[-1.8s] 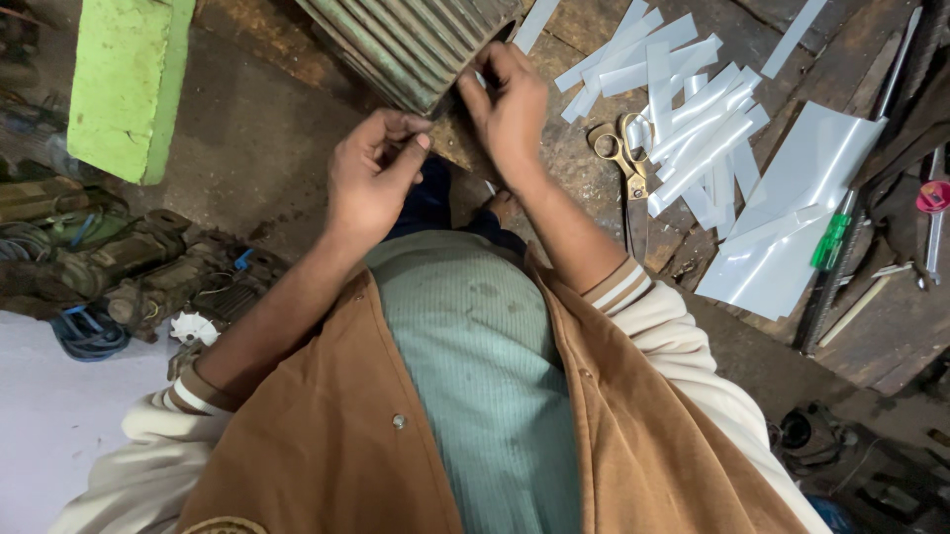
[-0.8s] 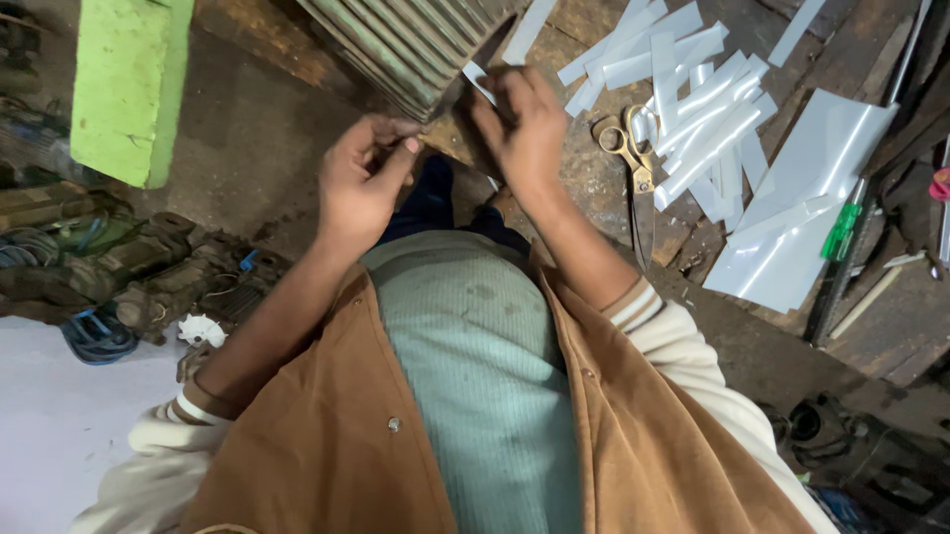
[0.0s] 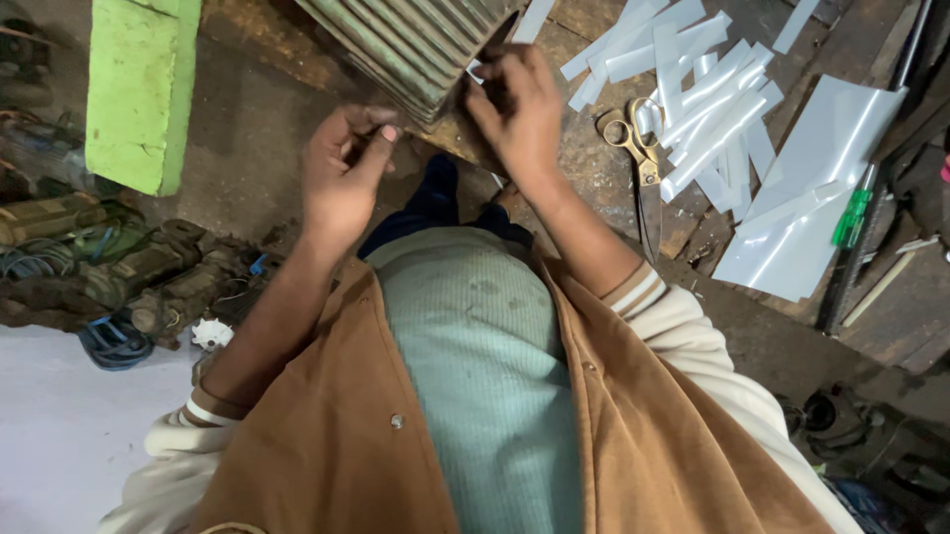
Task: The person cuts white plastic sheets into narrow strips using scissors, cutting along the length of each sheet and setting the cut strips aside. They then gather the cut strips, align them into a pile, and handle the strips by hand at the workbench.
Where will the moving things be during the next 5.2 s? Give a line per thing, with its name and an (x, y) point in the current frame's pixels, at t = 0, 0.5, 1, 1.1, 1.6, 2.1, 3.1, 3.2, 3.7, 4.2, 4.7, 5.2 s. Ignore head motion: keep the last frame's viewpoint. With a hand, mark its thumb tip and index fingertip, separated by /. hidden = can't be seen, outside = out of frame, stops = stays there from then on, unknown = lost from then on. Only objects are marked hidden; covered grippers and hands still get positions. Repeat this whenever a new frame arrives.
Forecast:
green ribbed motor housing: (416, 42) (416, 42) (416, 38) (414, 38) (480, 52) (489, 64) (450, 64) (435, 45) outside outside outside outside
white plastic strip: hidden hidden hidden hidden hidden hidden (606, 44) (606, 44) (606, 44) (542, 127) (578, 204) (616, 219)
left hand: (389, 134)/(387, 123) (344, 58)/outside (382, 42)/outside (388, 59)/outside (322, 4)/outside (375, 23)/(373, 3) (366, 15)/(382, 7) outside (491, 113)/outside (439, 69)/outside (563, 199)/(567, 178) (596, 215)/(604, 199)
right hand: (472, 87)/(488, 74) (467, 77)/(483, 64) (519, 83)/(510, 88) (532, 92)/(523, 98) (583, 146)/(586, 131) (593, 155)/(594, 143) (526, 180)/(518, 143) (529, 160)/(526, 127) (536, 124)/(557, 91) (557, 202)/(551, 174) (594, 205)/(598, 195) (621, 219)/(632, 221)

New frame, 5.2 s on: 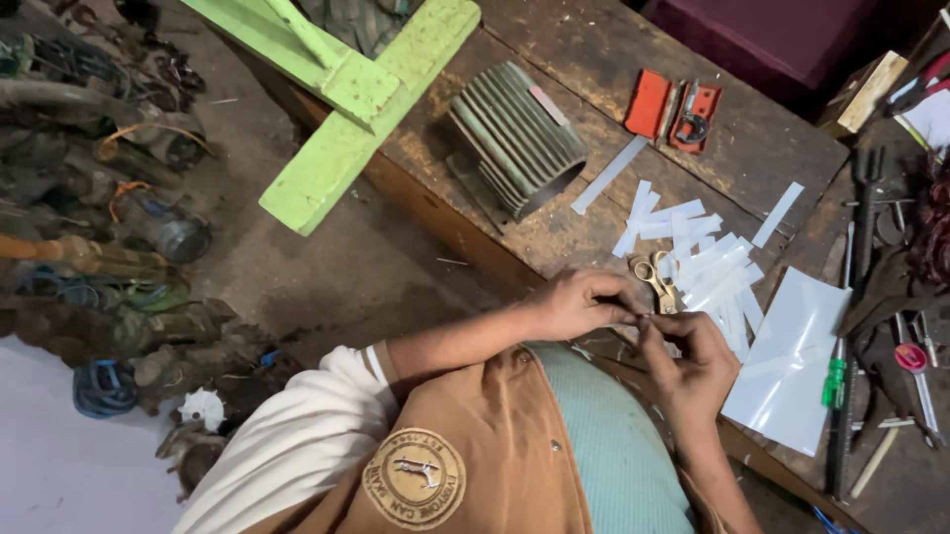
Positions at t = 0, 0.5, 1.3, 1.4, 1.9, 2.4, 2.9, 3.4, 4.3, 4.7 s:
brass-handled scissors: (662, 294) (662, 294) (662, 294) (662, 294) (662, 294) (662, 294) (662, 294) (662, 294) (653, 339) (658, 332)
white plastic strip: (647, 316) (647, 302) (638, 308) (630, 306) (598, 299) (595, 316) (607, 317) (648, 300) (594, 275) (595, 275)
left hand: (631, 316)/(638, 304) (635, 304)/(634, 288) (591, 312)/(612, 285) (601, 315)/(621, 288) (589, 304)/(596, 295) (589, 314)/(595, 309) (598, 319)/(599, 308) (636, 297)/(643, 290) (594, 326)/(621, 306) (599, 327)/(619, 309)
right hand: (650, 320)/(658, 322) (655, 313)/(658, 304) (649, 321)/(659, 305) (643, 320)/(658, 301) (603, 325)/(610, 312) (598, 335)/(609, 336) (607, 336)/(616, 333) (647, 320)/(660, 317) (633, 317)/(646, 307) (640, 313)/(650, 301)

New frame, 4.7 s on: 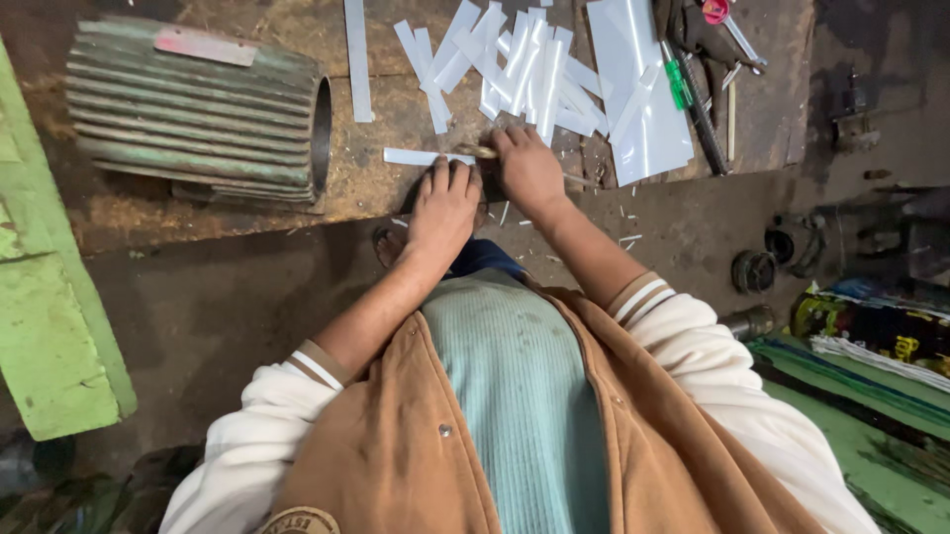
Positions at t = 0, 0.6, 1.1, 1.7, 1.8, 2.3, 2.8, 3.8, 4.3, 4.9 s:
brass-handled scissors: (520, 160) (529, 212) (526, 195) (520, 142) (508, 147) (503, 153) (499, 146) (516, 139) stops
white plastic strip: (427, 157) (456, 154) (474, 187) (417, 134) (419, 135) (427, 138) (428, 140) (372, 168) hidden hidden
left hand: (470, 197)/(473, 166) (474, 204)/(495, 192) (465, 171)/(460, 158) (481, 153)/(479, 144) (476, 171)/(475, 158) (465, 188)/(472, 152) (465, 184)/(472, 161) (351, 183)/(345, 175) (303, 227)/(295, 220) (308, 230)/(300, 223)
right hand: (492, 154)/(491, 135) (495, 170)/(488, 190) (486, 181)/(485, 169) (506, 142)/(517, 123) (495, 149)/(508, 131) (487, 150)/(494, 128) (496, 146)/(499, 131) (381, 179)/(375, 152) (322, 143)/(313, 124) (315, 139)/(318, 119)

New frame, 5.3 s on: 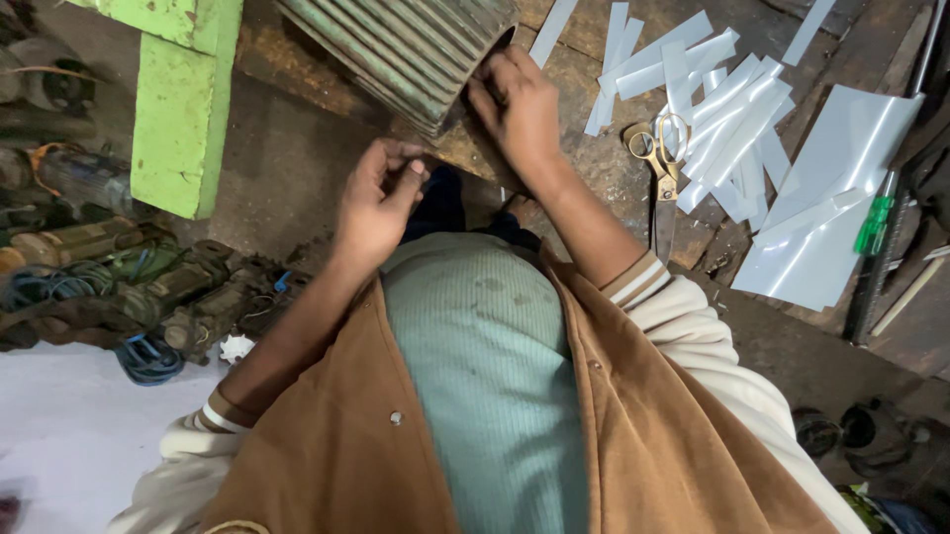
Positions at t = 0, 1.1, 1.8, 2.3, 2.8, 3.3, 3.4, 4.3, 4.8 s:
green ribbed motor housing: (398, 49) (398, 49) (384, 16) (386, 7) (380, 2) (386, 6) (390, 35) stops
white plastic strip: hidden hidden hidden hidden hidden hidden hidden (599, 130) (583, 200)
left hand: (419, 165)/(417, 155) (406, 167)/(404, 155) outside outside outside outside (284, 25)/outside (515, 220)/(523, 205) (575, 207)/(581, 179)
right hand: (476, 87)/(488, 77) (471, 86)/(480, 66) (486, 103)/(489, 76) (476, 113)/(471, 77) (469, 110)/(463, 73) (592, 160)/(605, 130) (585, 168)/(592, 138) (576, 159)/(605, 130) (597, 207)/(600, 198)

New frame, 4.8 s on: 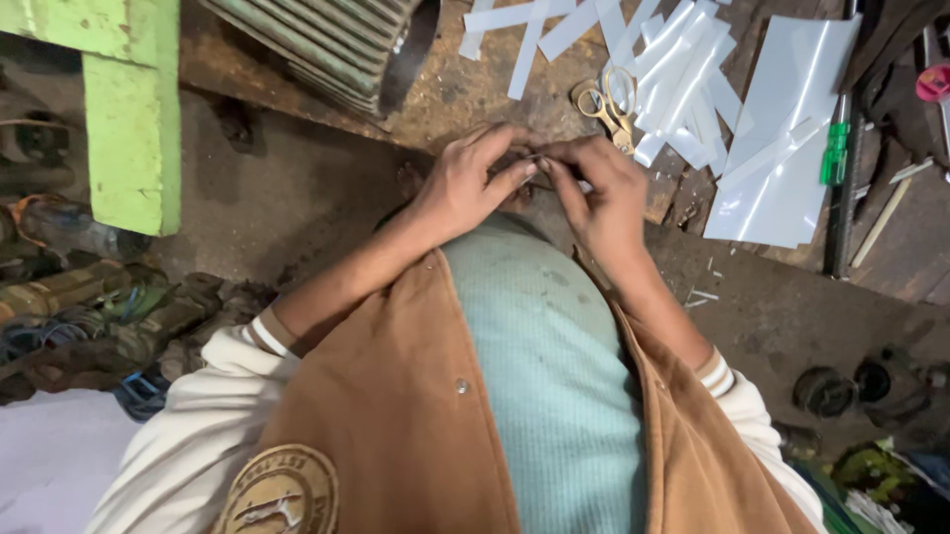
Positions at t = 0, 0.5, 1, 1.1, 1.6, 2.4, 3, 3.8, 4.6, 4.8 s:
brass-handled scissors: (619, 133) (619, 133) (619, 133) (619, 133) (619, 133) (619, 133) (619, 133) (619, 138) (597, 156) (597, 156)
white plastic strip: (534, 160) (558, 167) (567, 155) (557, 171) (549, 174) (510, 206) (508, 238) (504, 71) (526, 110) (526, 111)
left hand: (528, 168)/(530, 140) (549, 163)/(555, 151) (559, 162)/(556, 138) (557, 164)/(549, 142) (543, 188)/(545, 143) (503, 195)/(516, 182) (514, 225)/(523, 208) (577, 129)/(578, 122) (548, 172)/(567, 140) (547, 176)/(570, 141)
right hand: (550, 166)/(551, 155) (569, 177)/(581, 173) (586, 157)/(592, 150) (581, 163)/(587, 155) (569, 169)/(571, 166) (517, 223)/(523, 208) (540, 231)/(545, 225) (602, 132)/(635, 103) (585, 155)/(599, 137) (587, 154)/(601, 134)

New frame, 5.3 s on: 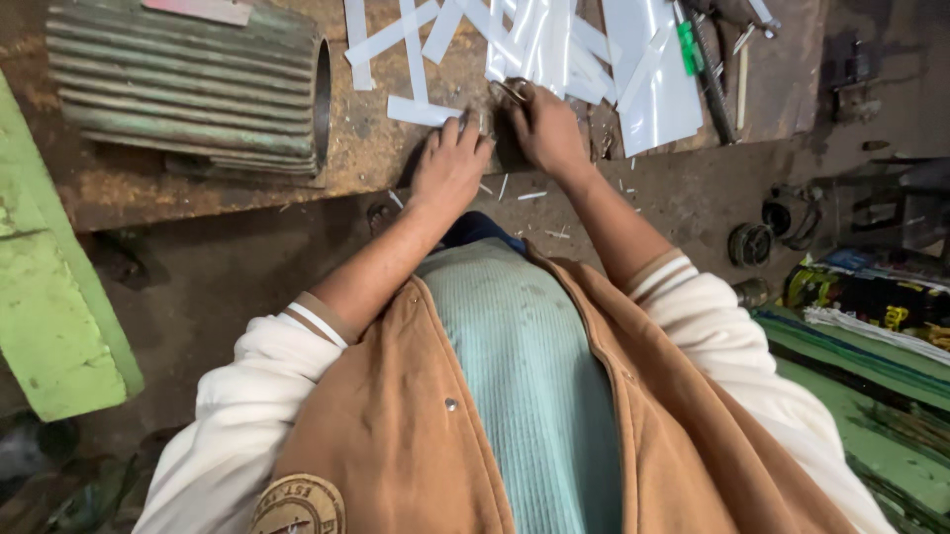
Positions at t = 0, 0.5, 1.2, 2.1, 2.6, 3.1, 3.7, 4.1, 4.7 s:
brass-handled scissors: (528, 107) (546, 132) (523, 111) (502, 144) (511, 85) (513, 94) stops
white plastic strip: (425, 113) (504, 135) (415, 109) (428, 107) (410, 126) (387, 149) (316, 111) (335, 123) (324, 116)
left hand: (477, 154)/(484, 135) (504, 192)/(504, 179) (482, 123)/(479, 116) (462, 162)/(469, 140) (457, 120)/(468, 102) (369, 155)/(368, 145) (316, 226)/(313, 215) (303, 221)/(302, 210) (270, 222)/(267, 211)
right hand: (507, 102)/(513, 84) (510, 128)/(514, 126) (511, 114)/(522, 105) (493, 133)/(495, 112) (506, 98)/(518, 64) (398, 161)/(390, 131) (318, 124)/(318, 114) (341, 138)/(342, 113) (320, 132)/(325, 112)

